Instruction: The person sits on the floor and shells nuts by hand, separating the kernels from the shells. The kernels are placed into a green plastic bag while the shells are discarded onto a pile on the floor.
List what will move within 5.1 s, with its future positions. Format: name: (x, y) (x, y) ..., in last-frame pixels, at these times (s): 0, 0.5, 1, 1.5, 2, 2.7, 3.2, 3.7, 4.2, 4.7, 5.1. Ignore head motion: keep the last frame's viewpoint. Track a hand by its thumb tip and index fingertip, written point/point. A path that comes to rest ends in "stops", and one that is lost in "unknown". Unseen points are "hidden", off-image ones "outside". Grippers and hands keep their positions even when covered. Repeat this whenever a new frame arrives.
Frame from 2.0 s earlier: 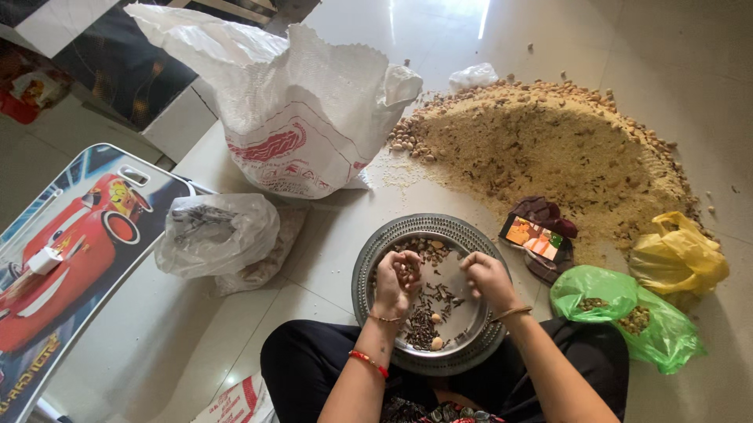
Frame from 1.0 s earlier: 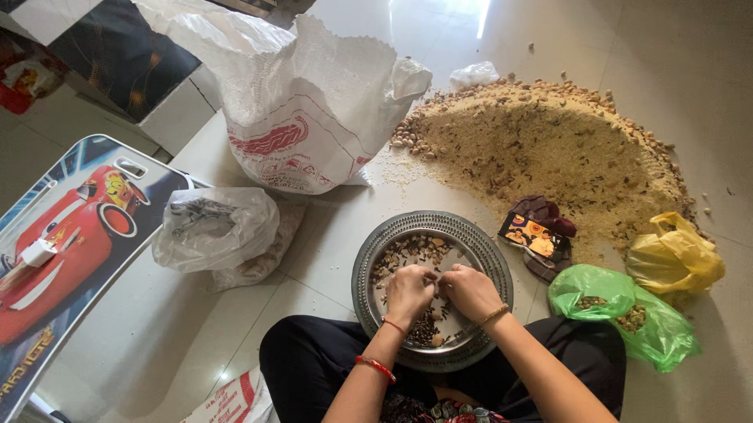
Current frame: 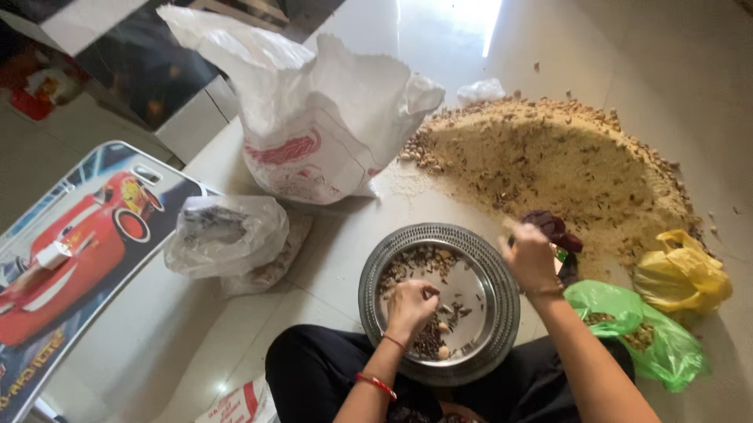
first handful of small kernels: (427, 286) (434, 285) (441, 283) (612, 340) (614, 333) hidden hidden hidden hidden hidden hidden
left hand: (433, 295)/(437, 288) (439, 289)/(440, 286) (414, 267)/(445, 264) (627, 325)/(648, 305) (526, 310)/(546, 315) (379, 300)/(382, 296) (377, 301)/(373, 284) (382, 299)/(380, 281) (380, 299)/(373, 281) (434, 303)/(437, 301) (432, 300)/(429, 302)
right hand: (497, 239)/(503, 224) (469, 268)/(470, 266) (499, 279)/(480, 271) (594, 322)/(585, 305) (614, 309)/(604, 304) (442, 331)/(431, 307) (441, 320)/(430, 313) (416, 335)/(408, 330) (453, 295)/(452, 288) (450, 303)/(447, 299) (451, 305)/(451, 299)

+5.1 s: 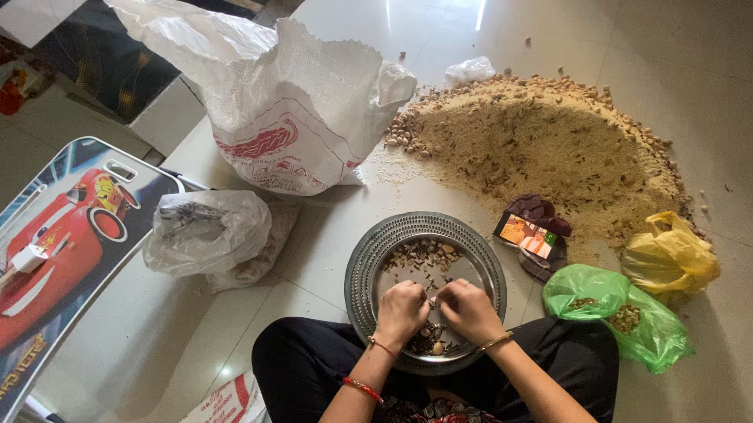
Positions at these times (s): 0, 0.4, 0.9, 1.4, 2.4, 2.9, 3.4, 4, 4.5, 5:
left hand: (424, 299)/(420, 301) (417, 295)/(417, 289) (402, 274)/(400, 277) (421, 297)/(422, 294) (413, 284)/(408, 283) (413, 284)/(408, 281) (455, 236)/(451, 210) (419, 289)/(419, 284) (440, 289)/(438, 291) (434, 289)/(431, 287)
right hand: (443, 304)/(443, 298) (438, 299)/(435, 294) (447, 291)/(445, 289) (460, 289)/(455, 282) (434, 290)/(435, 287) (435, 290)/(439, 287) (488, 239)/(501, 212) (463, 309)/(472, 310) (475, 281)/(473, 263) (442, 291)/(448, 296)

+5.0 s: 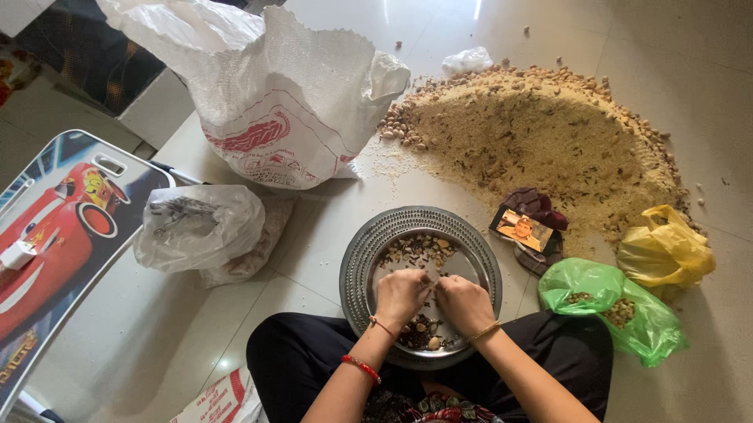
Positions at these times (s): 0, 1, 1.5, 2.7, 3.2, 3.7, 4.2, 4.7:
left hand: (430, 284)/(426, 282) (437, 280)/(435, 277) (411, 260)/(413, 266) (429, 298)/(429, 290) (406, 274)/(410, 282) (440, 308)/(439, 304) (437, 295)/(437, 294) (438, 293)/(431, 289)
right hand: (438, 286)/(443, 291) (441, 292)/(448, 291) (451, 282)/(450, 277) (439, 279)/(442, 275) (430, 279)/(431, 273) (455, 312)/(458, 307) (475, 294)/(467, 293) (454, 298)/(454, 301)

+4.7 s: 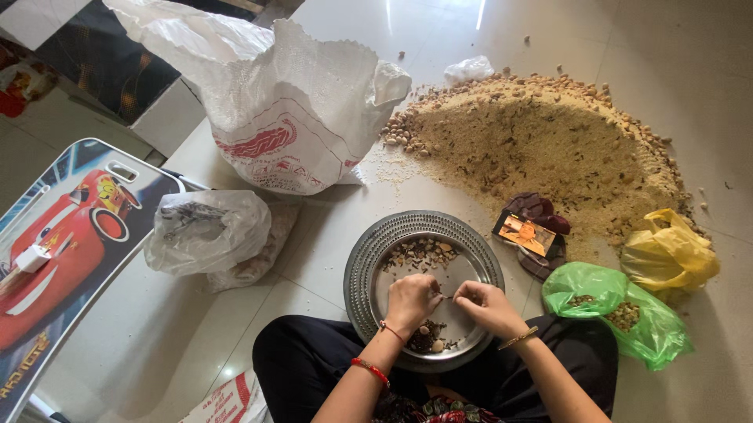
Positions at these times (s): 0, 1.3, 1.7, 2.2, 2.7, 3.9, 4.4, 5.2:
second handful of small kernels: hidden hidden hidden (383, 288) (386, 288) hidden hidden (397, 280)
left hand: (442, 295)/(435, 291) (407, 271)/(405, 274) (394, 271)/(397, 276) (383, 266)/(384, 277) (387, 269)/(388, 278) (389, 270)/(398, 282) (431, 290)/(431, 288) (401, 263)/(406, 270)
right hand: (459, 300)/(458, 303) (442, 321)/(444, 317) (489, 247)/(500, 226) (441, 322)/(438, 316) (434, 321)/(436, 317) (454, 282)/(452, 263) (441, 289)/(442, 287) (429, 280)/(433, 277)

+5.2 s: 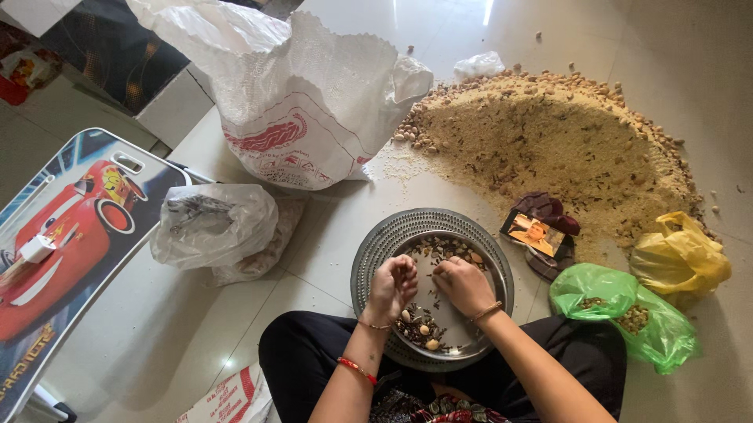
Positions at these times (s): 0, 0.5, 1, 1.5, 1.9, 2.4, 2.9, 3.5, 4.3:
second handful of small kernels: (402, 277) (407, 282) (411, 286) (408, 285) (395, 281) (399, 282) (403, 284) (409, 286) (417, 289)
left hand: (407, 260)/(411, 268) (434, 286)/(434, 285) (376, 257)/(423, 251) (389, 261)/(422, 254) (395, 269)/(400, 245) (399, 263)/(425, 256) (404, 269)/(404, 262) (442, 280)/(441, 277) (398, 259)/(431, 262)
right hand: (433, 278)/(438, 275) (487, 264)/(483, 268) (441, 288)/(442, 280) (432, 289)/(433, 285) (435, 296)/(442, 300) (405, 283)/(409, 280) (466, 285)/(459, 259) (447, 278)/(449, 274) (451, 282)/(449, 276)

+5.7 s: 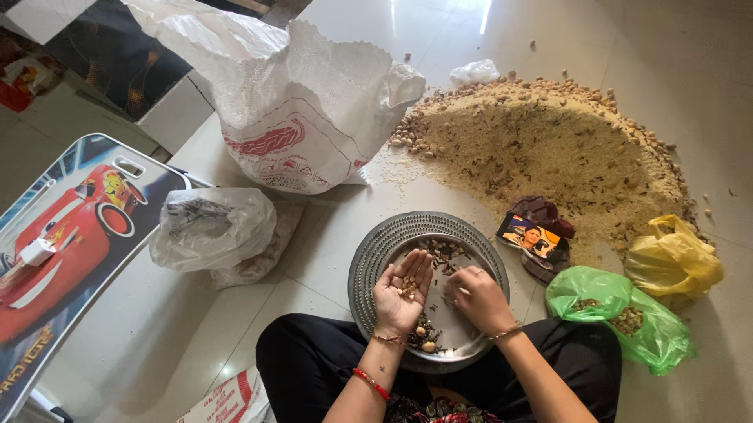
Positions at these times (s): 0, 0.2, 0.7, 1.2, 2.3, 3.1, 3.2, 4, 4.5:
second handful of small kernels: (407, 289) (414, 290) (413, 291) (402, 288) (387, 286) hidden hidden hidden hidden
bunch of round tan nuts: (424, 337) (424, 337) (424, 337) (424, 337) (424, 337) (431, 318) (437, 314) (334, 295) (193, 244)
left hand: (392, 264)/(415, 251) (400, 267)/(422, 256) (401, 269)/(421, 261) (394, 264)/(404, 265) (383, 266)/(386, 260) (409, 312)/(400, 309) (409, 313)/(400, 308) (332, 261)/(351, 266) (332, 289)/(334, 307)
right hand: (449, 288)/(449, 281) (451, 277)/(448, 266) (449, 285)/(452, 283) (448, 291)/(444, 284) (440, 331)/(439, 314) (447, 308)/(450, 302) (443, 321)/(450, 309) (407, 250)/(388, 252) (232, 219)/(223, 219)

